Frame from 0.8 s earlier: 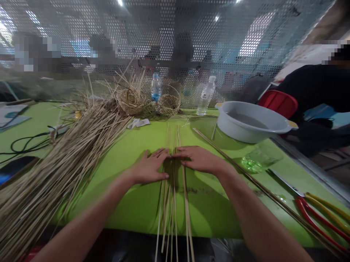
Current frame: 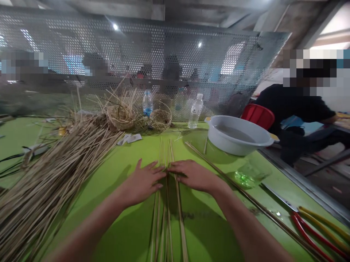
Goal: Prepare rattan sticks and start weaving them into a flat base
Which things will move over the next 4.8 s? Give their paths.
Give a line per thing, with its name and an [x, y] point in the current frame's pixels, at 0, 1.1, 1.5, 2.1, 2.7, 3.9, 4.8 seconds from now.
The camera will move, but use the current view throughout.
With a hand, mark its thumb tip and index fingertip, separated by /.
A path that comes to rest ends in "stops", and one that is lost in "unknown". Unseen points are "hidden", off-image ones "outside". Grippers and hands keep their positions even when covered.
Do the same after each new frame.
right hand: [177, 177]/[166, 170] [176, 182]/[167, 171] [177, 183]/[166, 177] [178, 183]/[167, 176] [178, 180]/[167, 171] [178, 177]/[168, 168] [176, 178]/[167, 168]

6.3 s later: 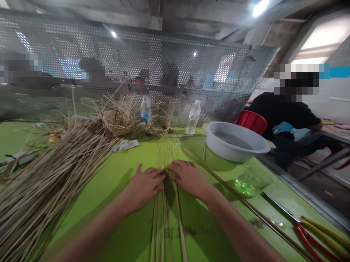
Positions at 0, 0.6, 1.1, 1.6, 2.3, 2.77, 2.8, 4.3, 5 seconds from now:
left hand: [164, 186]/[167, 176] [167, 187]/[168, 176] [164, 188]/[167, 178] [164, 188]/[167, 176] [165, 189]/[167, 176] [166, 189]/[166, 172] [166, 188]/[166, 172] [165, 182]/[162, 170] [164, 180]/[160, 166]
right hand: [173, 176]/[167, 168] [173, 177]/[168, 170] [171, 182]/[167, 172] [169, 182]/[168, 171] [173, 183]/[168, 170] [169, 184]/[166, 168] [169, 184]/[167, 168] [167, 190]/[162, 173] [166, 191]/[161, 173]

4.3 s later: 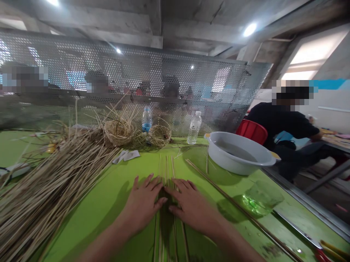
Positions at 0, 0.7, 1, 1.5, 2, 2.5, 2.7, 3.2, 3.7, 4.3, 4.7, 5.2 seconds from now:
left hand: [168, 198]/[164, 184] [167, 195]/[162, 179] [168, 197]/[163, 180] [166, 202]/[162, 184] [167, 209]/[166, 188] [173, 219]/[173, 195] [173, 220]/[174, 197] [173, 222]/[174, 198] [174, 222]/[177, 199] [176, 225]/[181, 201] [177, 222]/[178, 198] [176, 219]/[177, 198]
right hand: [170, 208]/[164, 188] [169, 210]/[164, 188] [169, 210]/[164, 189] [173, 208]/[169, 189] [172, 213]/[169, 191] [175, 211]/[172, 191] [174, 213]/[170, 190] [176, 208]/[173, 186] [177, 207]/[172, 188] [183, 201]/[175, 187] [184, 201]/[176, 187] [186, 199]/[176, 188]

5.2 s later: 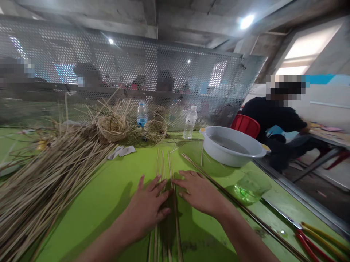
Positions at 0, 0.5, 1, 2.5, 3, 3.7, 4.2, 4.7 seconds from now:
small bunch of thin rattan sticks: [165, 222] [165, 221] [165, 222] [165, 217] stops
left hand: [171, 210]/[172, 191] [165, 208]/[171, 193] [169, 214]/[173, 195] [166, 217]/[170, 192] [163, 217]/[172, 194] [158, 217]/[171, 192] [164, 202]/[161, 181] [163, 206]/[162, 182]
right hand: [180, 191]/[172, 181] [182, 190]/[173, 181] [182, 191]/[173, 182] [177, 199]/[170, 179] [176, 199]/[167, 179] [175, 203]/[167, 182] stops

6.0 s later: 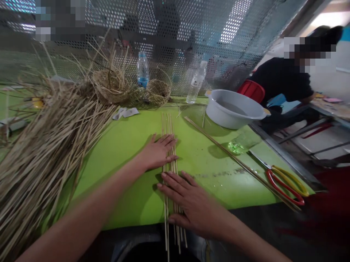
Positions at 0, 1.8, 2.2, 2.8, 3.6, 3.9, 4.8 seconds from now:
small bunch of thin rattan sticks: [170, 164] [169, 144] [169, 148] [168, 152] [168, 157] [168, 157] [166, 153]
clear bottle with white label: [196, 83] [191, 85] [191, 74] [173, 92] [163, 97] [162, 97] [162, 99]
left hand: [180, 157]/[178, 139] [175, 157]/[178, 136] [177, 156]/[176, 137] [176, 157]/[175, 139] [175, 155]/[171, 137] [175, 155]/[171, 137] [172, 153]/[170, 136]
right hand: [167, 222]/[157, 185] [192, 68]/[194, 68] [189, 57]/[195, 57] [170, 76]/[175, 75] [158, 84]/[164, 82] [157, 85]/[163, 83] unknown

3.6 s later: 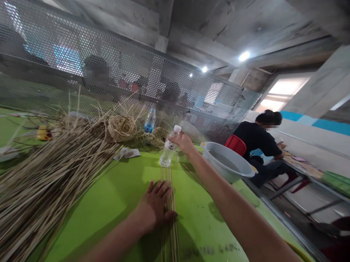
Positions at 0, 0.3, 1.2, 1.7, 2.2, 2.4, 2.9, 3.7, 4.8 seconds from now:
small bunch of thin rattan sticks: [170, 215] [170, 215] [168, 210] [169, 208] [168, 204] [169, 199] [168, 197] [168, 212] [171, 225]
clear bottle with blue label: [150, 121] [150, 121] [150, 121] [150, 121] [150, 121] [150, 121] [149, 124] [192, 83] [181, 154]
left hand: [178, 214]/[173, 187] [179, 214]/[174, 187] [176, 212]/[173, 187] [176, 213]/[176, 190] [176, 218]/[175, 191] [174, 208]/[174, 192] [172, 201]/[175, 194] [178, 214]/[175, 190] [178, 215]/[175, 190]

